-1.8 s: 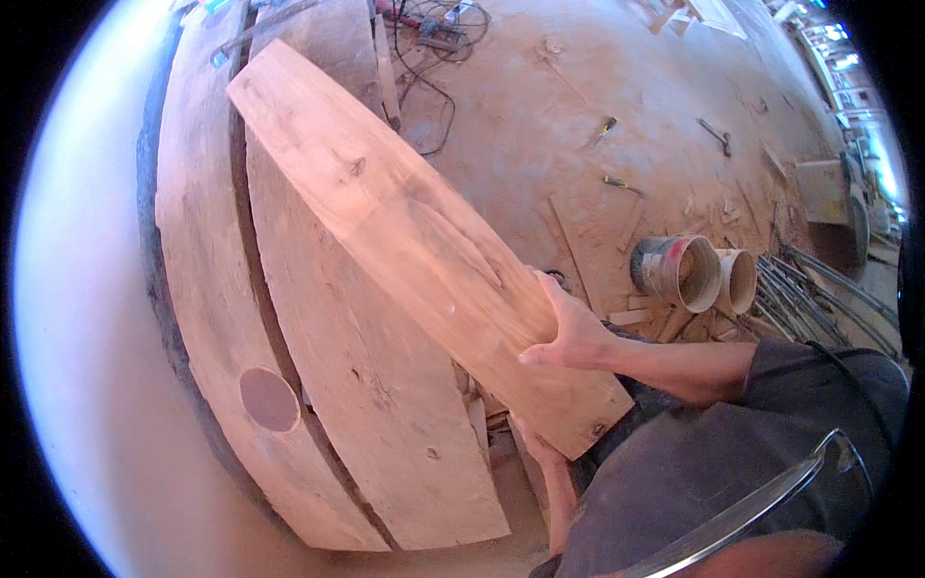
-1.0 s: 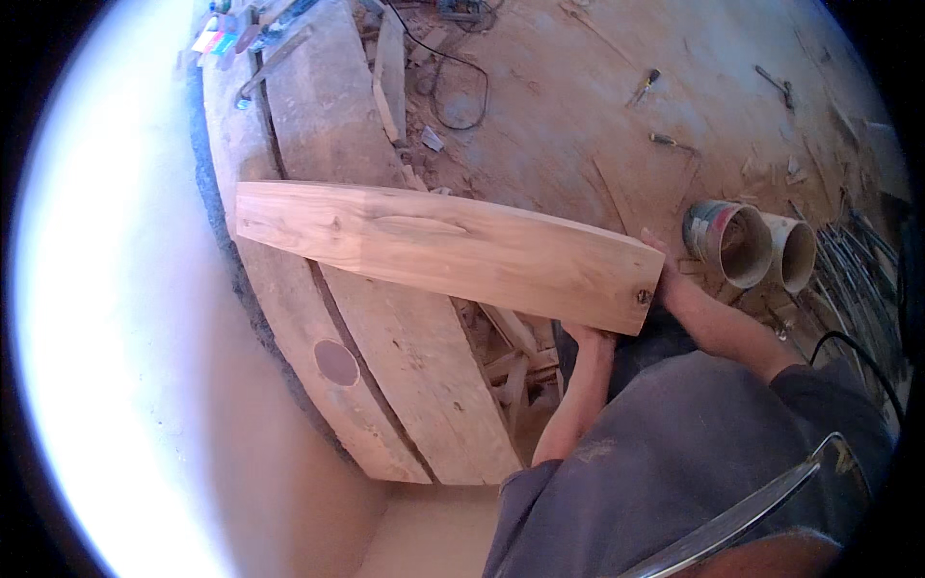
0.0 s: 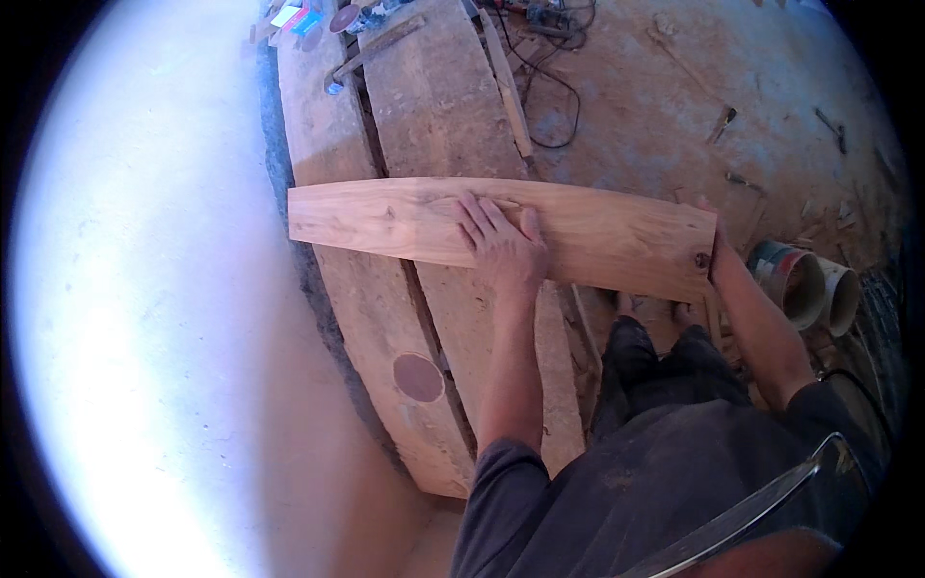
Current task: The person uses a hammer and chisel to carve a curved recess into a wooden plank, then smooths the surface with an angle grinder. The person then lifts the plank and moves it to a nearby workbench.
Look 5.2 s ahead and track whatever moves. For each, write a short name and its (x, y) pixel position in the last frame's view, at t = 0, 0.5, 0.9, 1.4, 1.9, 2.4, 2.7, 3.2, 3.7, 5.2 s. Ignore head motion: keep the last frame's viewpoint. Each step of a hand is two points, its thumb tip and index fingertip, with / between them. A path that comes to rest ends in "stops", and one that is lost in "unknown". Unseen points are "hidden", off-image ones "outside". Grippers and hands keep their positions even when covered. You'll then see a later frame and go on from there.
thick curved wooden plank: (491, 231) (504, 225) (520, 226) (531, 228) (517, 221) (517, 221) (517, 221) (517, 221) (478, 212) (483, 224)
left hand: (530, 213)/(480, 200) (613, 261)/(570, 234) (494, 211)/(447, 203) (691, 262)/(658, 218) (655, 361)/(647, 336) (615, 465)/(602, 462) (639, 443)/(632, 442) (648, 324)/(649, 322) (635, 262)/(631, 260) (651, 317)/(612, 325)
right hand: (701, 198)/(679, 203) (698, 197)/(681, 203) (707, 215)/(692, 222) (727, 235)/(712, 242) (756, 257)/(751, 264) (727, 239)/(724, 244) (712, 221)/(714, 227) (681, 184)/(683, 184) (679, 164)/(685, 162) (641, 221)/(631, 240)

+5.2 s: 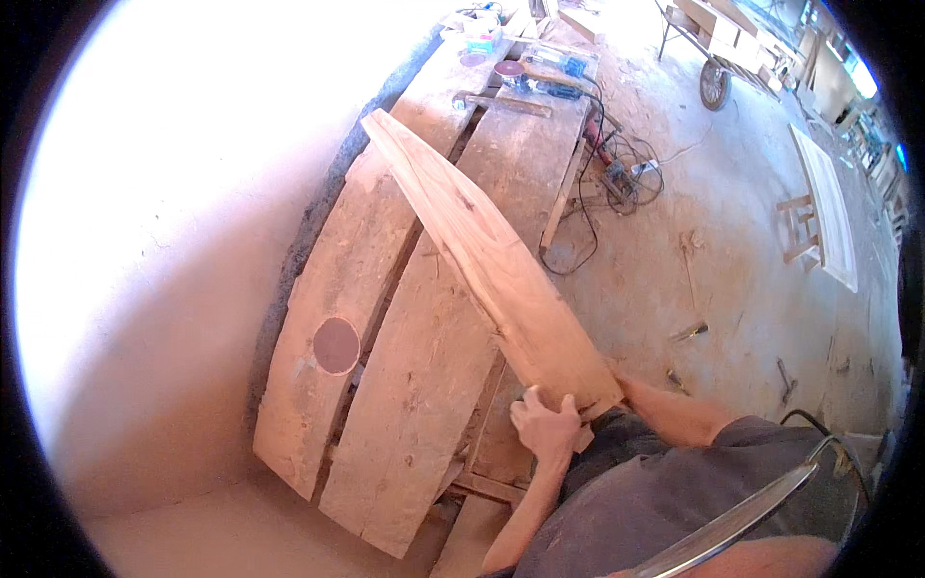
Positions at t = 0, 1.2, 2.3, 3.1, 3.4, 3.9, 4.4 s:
thick curved wooden plank: (491, 260) (443, 279) (435, 262) (440, 225) (440, 225) hidden hidden
left hand: (566, 399)/(532, 390) (469, 319)/(429, 317) (469, 330)/(416, 325) (518, 268)/(490, 249) (555, 164)/(538, 148) (727, 11)/(724, 6) unknown
right hand: (588, 348)/(570, 359) (683, 379)/(679, 376) (696, 342)/(693, 337) (749, 276)/(745, 275) (755, 268)/(751, 268) (723, 323)/(721, 330) (784, 261)/(781, 262)

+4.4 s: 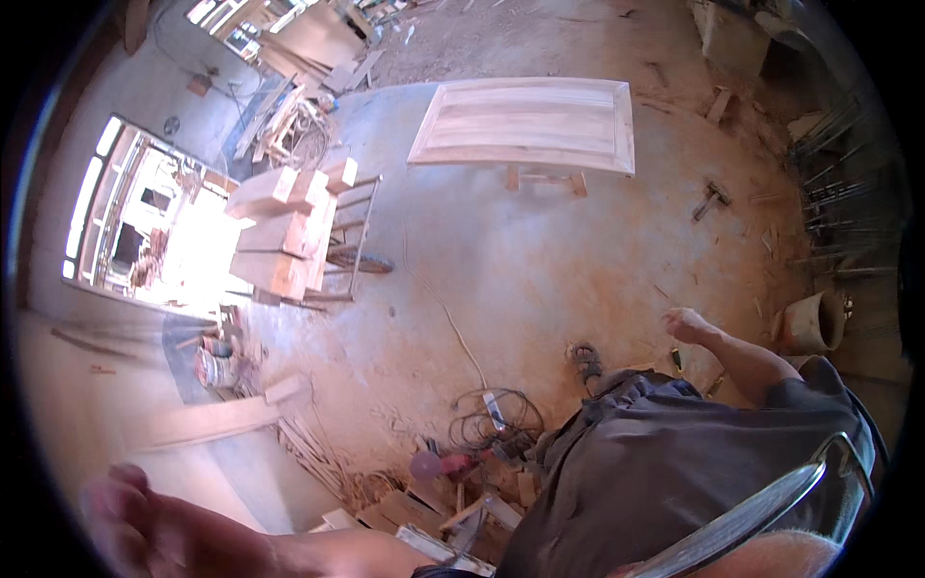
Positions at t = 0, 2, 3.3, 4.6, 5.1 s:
right hand: (669, 329)/(665, 326) (785, 259)/(784, 263) (768, 126)/(769, 128) (565, 20)/(567, 23) (466, 17)/(468, 19)

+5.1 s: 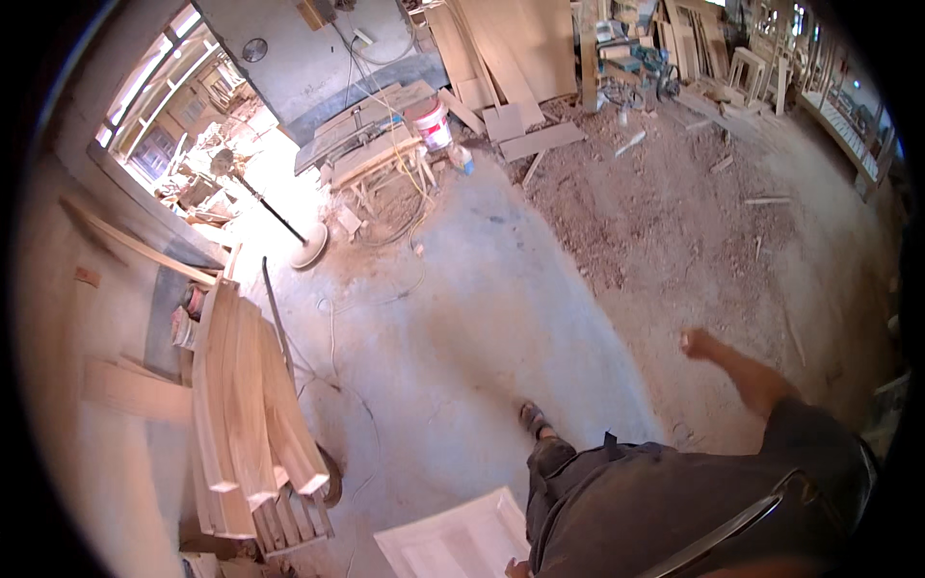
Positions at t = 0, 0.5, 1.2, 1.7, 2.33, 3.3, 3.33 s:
long white cord: (387, 110) (387, 110) (387, 110) (387, 110) (421, 110) (449, 113) (449, 116)
left hand: (520, 556)/(516, 552) (406, 370)/(401, 363) (432, 360)/(423, 365) (374, 272)/(366, 280) (432, 223)/(430, 235) (426, 256)/(433, 265) (423, 259)/(431, 269)
right hand: (681, 345)/(681, 342) (651, 410)/(650, 406) (446, 142)/(444, 144) (411, 126)/(414, 129) (418, 109)/(421, 113) (406, 47)/(405, 60) (409, 49)/(406, 60)

